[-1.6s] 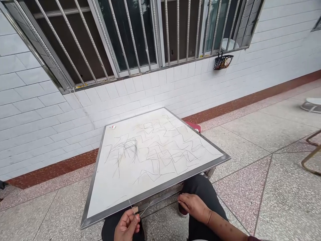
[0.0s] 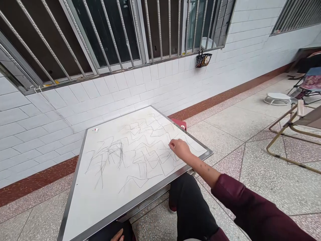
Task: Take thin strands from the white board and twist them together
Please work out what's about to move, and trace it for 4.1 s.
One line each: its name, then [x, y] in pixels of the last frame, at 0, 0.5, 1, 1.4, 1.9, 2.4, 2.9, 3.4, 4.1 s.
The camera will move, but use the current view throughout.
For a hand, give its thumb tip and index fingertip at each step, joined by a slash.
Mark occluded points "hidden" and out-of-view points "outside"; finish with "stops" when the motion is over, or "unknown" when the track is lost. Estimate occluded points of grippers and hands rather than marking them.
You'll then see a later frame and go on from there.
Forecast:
thin bent wire strand: hidden hidden hidden hidden [103, 177] [100, 179] [112, 216] [122, 213] [122, 212]
right hand: [171, 145]/[171, 147] [166, 143]/[167, 141] [161, 210]/[164, 217] [123, 183]/[121, 185] [102, 181]/[105, 178] [101, 179]/[101, 181] [111, 224]/[120, 222] [126, 225]/[126, 216] [128, 213]/[126, 215]

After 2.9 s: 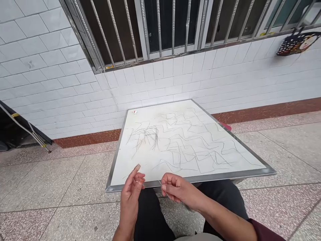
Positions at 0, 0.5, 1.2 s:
thin bent wire strand: [159, 180] [169, 182] [168, 181]
left hand: [139, 178]/[138, 167] [154, 180]/[154, 171] [163, 188]/[160, 176]
right hand: [160, 185]/[164, 188] [175, 192]/[171, 186] [172, 184]/[170, 184]

